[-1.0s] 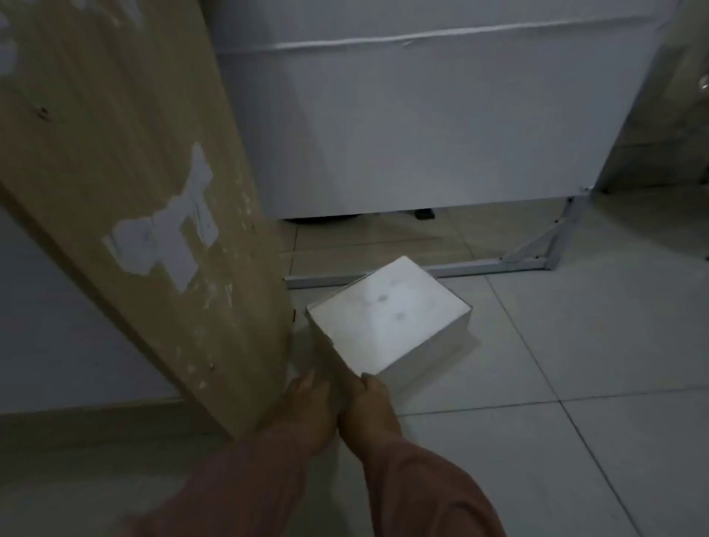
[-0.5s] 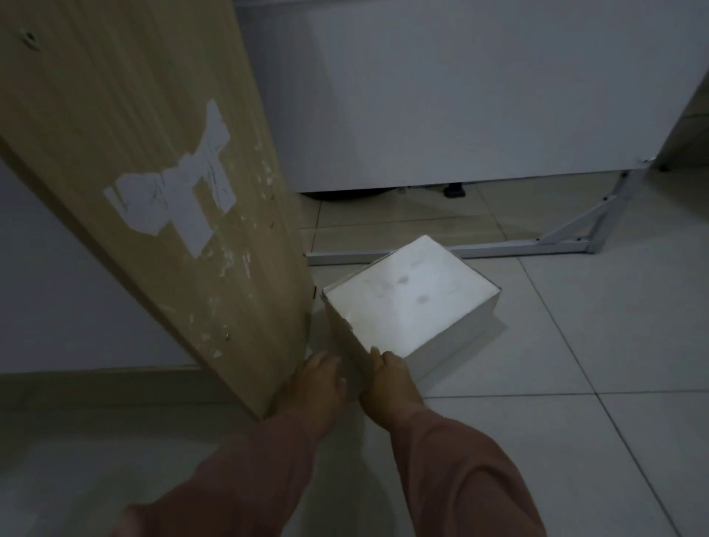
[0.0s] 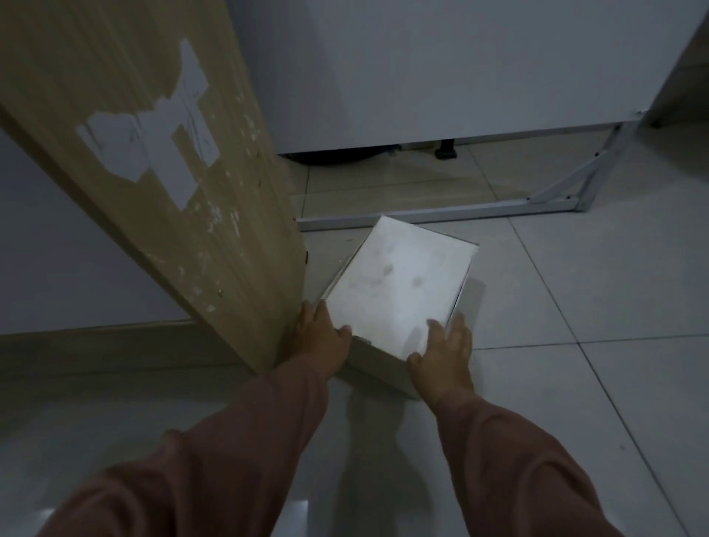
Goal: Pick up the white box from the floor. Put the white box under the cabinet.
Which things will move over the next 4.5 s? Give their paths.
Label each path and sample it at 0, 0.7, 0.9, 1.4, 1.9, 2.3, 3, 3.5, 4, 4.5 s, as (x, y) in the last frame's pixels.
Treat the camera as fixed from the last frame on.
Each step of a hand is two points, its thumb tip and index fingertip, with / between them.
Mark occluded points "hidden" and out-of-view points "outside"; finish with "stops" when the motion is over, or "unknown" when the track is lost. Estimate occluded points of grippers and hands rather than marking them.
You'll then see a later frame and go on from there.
white cardboard box: (399, 291) (375, 300) (376, 300) (390, 295) (377, 316) (360, 343) (290, 426) outside outside outside
left hand: (348, 323)/(322, 298) (334, 352)/(311, 339) (326, 339)/(325, 347) (335, 311)/(349, 345) (334, 350)/(340, 357) (296, 389)/(318, 392) (122, 532)/(216, 474) outside outside outside
right hand: (418, 354)/(430, 324) (440, 353)/(433, 328) (439, 354)/(429, 325) (456, 360)/(437, 330) (452, 350)/(451, 354) (443, 348)/(443, 357) (434, 398)/(432, 434) (366, 527)/outside outside outside

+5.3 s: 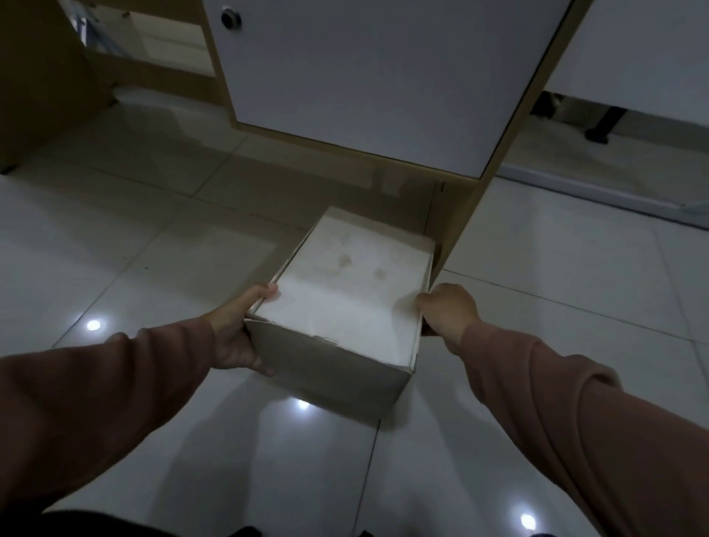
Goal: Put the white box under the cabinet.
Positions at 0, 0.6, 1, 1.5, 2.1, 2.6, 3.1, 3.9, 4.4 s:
white cardboard box: (348, 297) (360, 282) (362, 276) (376, 256) (379, 244) (385, 228) (386, 224) (393, 208) (395, 211)
left hand: (285, 299)/(284, 318) (332, 353)/(326, 299) (328, 400)/(341, 322) (345, 355)/(363, 290) (331, 353)/(337, 287) (340, 318)/(350, 259) (349, 310)/(346, 251) (366, 273)/(361, 221) (384, 296)/(380, 251)
right hand: (424, 299)/(422, 309) (373, 346)/(372, 322) (379, 381)/(357, 327) (399, 357)/(378, 301) (385, 343)/(379, 301) (386, 318)/(387, 278) (397, 317)/(402, 273) (401, 280)/(413, 243) (413, 303)/(414, 271)

